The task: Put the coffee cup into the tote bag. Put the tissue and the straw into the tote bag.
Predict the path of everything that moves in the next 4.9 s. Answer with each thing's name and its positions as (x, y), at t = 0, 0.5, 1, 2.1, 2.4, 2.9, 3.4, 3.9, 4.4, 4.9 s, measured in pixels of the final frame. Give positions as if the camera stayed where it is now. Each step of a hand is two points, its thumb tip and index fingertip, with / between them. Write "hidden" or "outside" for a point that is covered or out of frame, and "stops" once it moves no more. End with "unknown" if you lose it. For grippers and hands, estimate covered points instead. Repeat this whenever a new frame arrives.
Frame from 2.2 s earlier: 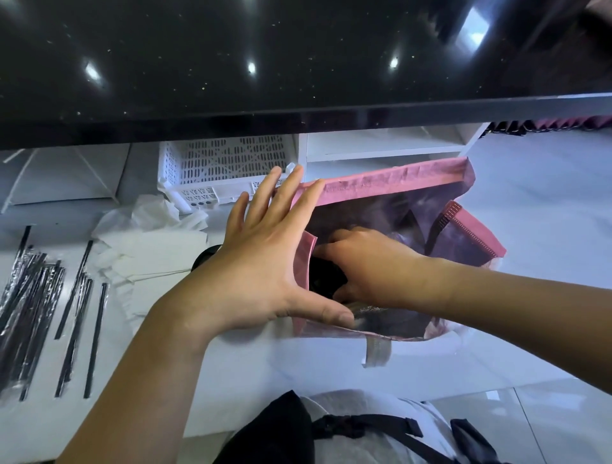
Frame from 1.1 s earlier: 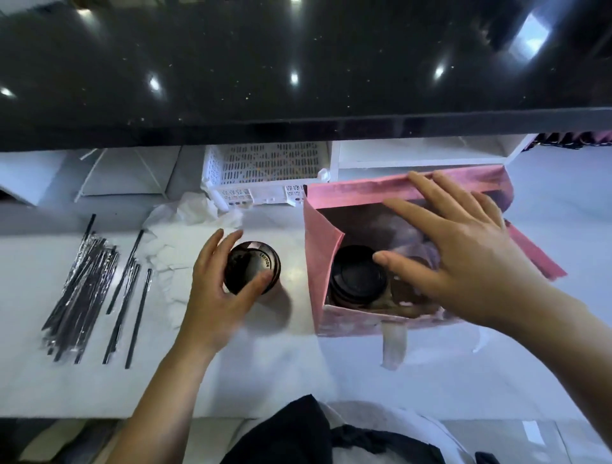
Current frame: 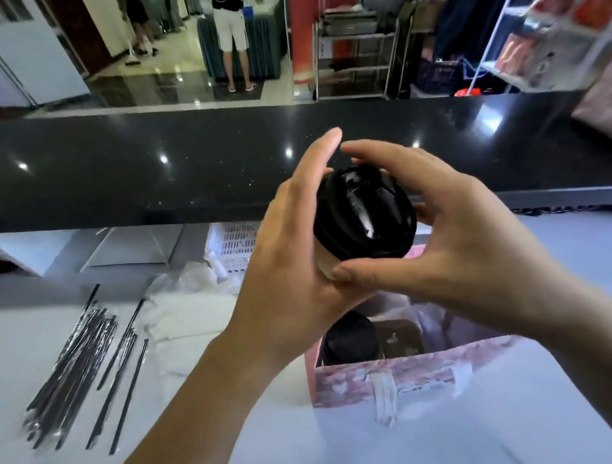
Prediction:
pink cat-print tote bag: (406, 340) (406, 340) (385, 327) (400, 325) (399, 326) (373, 319) stops
paper coffee cup with black lid: (361, 218) (463, 261) (410, 322) (405, 336) (405, 343) (410, 346) (410, 346) hidden hidden hidden
white paper tissue: hidden hidden hidden hidden hidden hidden hidden hidden (218, 310) (201, 310)
left hand: (406, 269)/(338, 135) (383, 304)/(395, 229) (390, 398)/(370, 261) (391, 387)/(371, 261) (387, 383)/(368, 258) (333, 310)/(327, 258) outside/(133, 458) (187, 400)/(170, 363) (204, 307)/(214, 286) (187, 301)/(191, 300)
right hand: (342, 277)/(338, 152) (477, 294)/(450, 206) (412, 351)/(394, 293) (424, 343)/(400, 316) (427, 354)/(404, 328) (381, 331)/(360, 293) outside/(179, 425) (238, 424)/(247, 379) (228, 423)/(246, 379) (232, 421)/(254, 379)

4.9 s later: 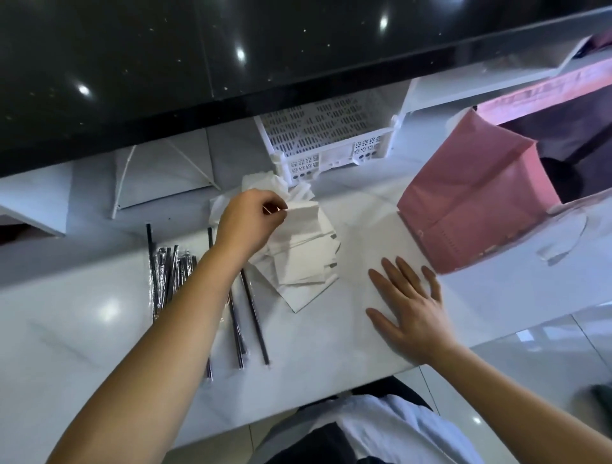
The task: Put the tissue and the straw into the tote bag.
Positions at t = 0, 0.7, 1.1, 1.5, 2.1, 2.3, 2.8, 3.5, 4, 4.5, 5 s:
white paper tissue: (295, 220) (346, 298) (372, 245) (386, 273) (418, 298) (427, 302) (423, 301) (364, 343) (338, 304) (315, 301) (329, 298)
white paper tissue: hidden (299, 219) (304, 224) (300, 225) (312, 244) (323, 257) (359, 303) (335, 316) (318, 301) (300, 303) (322, 297)
left hand: (283, 212)/(286, 210) (328, 267)/(331, 261) (294, 251)/(292, 227) (287, 245)/(290, 240) (305, 277)/(308, 266) (323, 290)/(328, 285) (324, 285)/(324, 274) (340, 301)/(336, 270) (311, 288)/(308, 271) (280, 295)/(269, 273) (261, 298)/(252, 285)
right hand: (371, 308)/(373, 270) (362, 266)/(361, 264) (398, 233)/(400, 231) (383, 287)/(386, 288) (452, 300)/(449, 301) (454, 309)/(460, 294) (433, 328)/(432, 329) (373, 314)/(368, 315) (346, 275)/(343, 275) (332, 284)/(325, 275) (338, 279)/(339, 284)

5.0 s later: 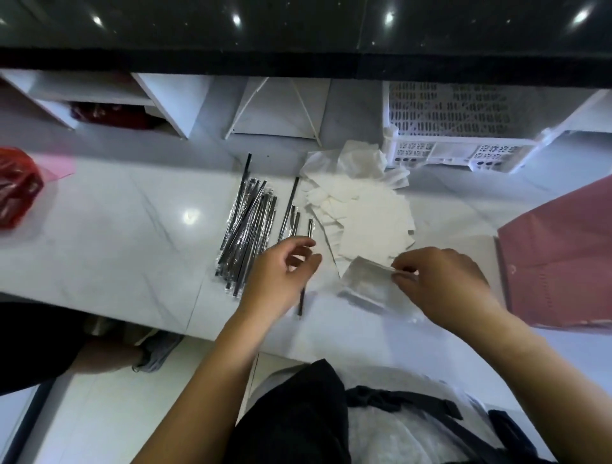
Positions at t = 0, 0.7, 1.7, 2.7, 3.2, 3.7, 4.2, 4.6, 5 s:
white paper tissue: (381, 287) (416, 283) (372, 282) (390, 268) (385, 272) (385, 277) (385, 285) (382, 282) (455, 286)
white paper tissue: (377, 282) (412, 272) (373, 272) (388, 261) (383, 264) (381, 270) (385, 280) (382, 277) (457, 282)
pair of wrapped black straws: (294, 225) (284, 249) (261, 275) (370, 271) (368, 273) (381, 277) (374, 285) (366, 280) (434, 275)
left hand: (320, 256)/(316, 242) (281, 280)/(280, 248) (266, 272)/(268, 263) (370, 282)/(363, 266) (370, 279)/(359, 268) (356, 250)/(372, 254) (375, 294)/(367, 267) (376, 293)/(369, 261) (423, 303)/(425, 260)
right hand: (400, 273)/(398, 279) (431, 276)/(427, 274) (388, 280)/(385, 273) (383, 265)/(377, 256) (375, 269)/(369, 260) (384, 271)/(377, 263) (381, 285)/(374, 274) (395, 275)/(375, 270) (447, 286)/(443, 274)

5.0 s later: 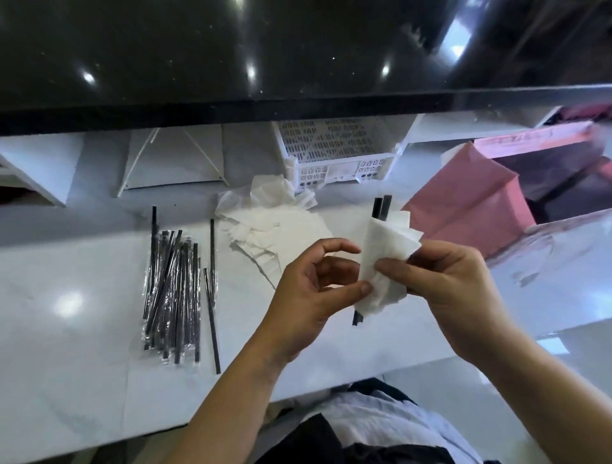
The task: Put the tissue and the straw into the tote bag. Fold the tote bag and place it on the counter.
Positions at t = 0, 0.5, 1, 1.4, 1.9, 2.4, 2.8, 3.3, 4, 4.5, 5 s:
pink cat-print tote bag: (512, 196) (512, 196) (580, 206) (578, 192) (585, 194) (577, 203) (563, 219) (557, 214) (539, 220) (548, 220) (553, 222)
white paper tissue: (387, 265) outside outside (572, 237) hidden hidden hidden hidden hidden hidden hidden
white paper tissue: (388, 260) outside (611, 157) (571, 234) hidden hidden hidden hidden hidden hidden hidden
pair of wrapped black straws: (371, 260) outside (605, 156) hidden hidden hidden hidden hidden hidden hidden hidden
left hand: (369, 288)/(360, 253) (537, 196)/(524, 128) (575, 247)/(559, 140) (578, 250)/(559, 127) (550, 177)/(558, 123) (559, 137)/(561, 137) (561, 171)/(578, 164) (543, 192)/(541, 166) (482, 197)/(511, 186) (485, 199)/(510, 186) (504, 189)/(528, 173)
right hand: (384, 265)/(378, 257) outside outside (581, 234)/(588, 224) outside outside (611, 181)/(596, 169) (586, 177)/(595, 171) (580, 178)/(589, 168) (592, 184)/(597, 173) (583, 195)/(574, 179)

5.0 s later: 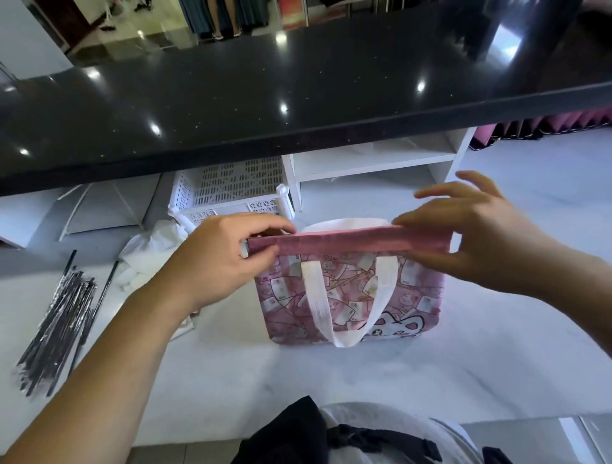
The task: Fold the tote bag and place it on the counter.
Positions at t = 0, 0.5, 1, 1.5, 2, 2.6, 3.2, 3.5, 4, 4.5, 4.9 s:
pink cat-print tote bag: (351, 285) (343, 288) (345, 289) (347, 289) (354, 288) (352, 294) (353, 301) (351, 307) (372, 290) (542, 21) (539, 12)
left hand: (277, 247)/(297, 229) (295, 248)/(301, 241) (261, 256)/(270, 243) (325, 247)/(342, 232) (260, 252)/(271, 236) (273, 321)/(275, 305) (249, 307)/(242, 271) (253, 266)/(257, 246) (264, 221)/(266, 210) outside outside
right hand: (407, 249)/(400, 228) (392, 244)/(392, 243) (436, 248)/(424, 243) (365, 235)/(350, 229) (439, 247)/(433, 236) (459, 328)/(440, 311) (472, 328)/(472, 284) (443, 266)/(447, 248) (503, 228)/(503, 223) outside outside

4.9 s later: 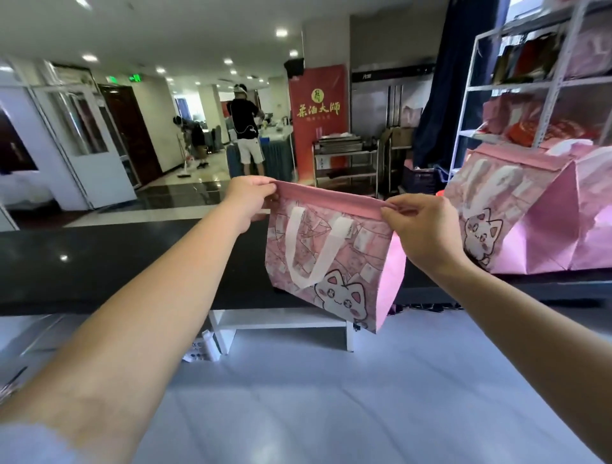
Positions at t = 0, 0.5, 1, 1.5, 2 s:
pink cat-print tote bag: (333, 254) (335, 254) (349, 241) (437, 219) (443, 216)
left hand: (275, 187)/(282, 182) (361, 329)/(303, 257) (343, 279)/(321, 244) (428, 252)/(413, 218) (431, 247)/(419, 214)
right hand: (386, 207)/(381, 203) (374, 264)/(373, 245) (383, 267)/(389, 226) (445, 270)/(455, 237) (452, 274)/(463, 235)

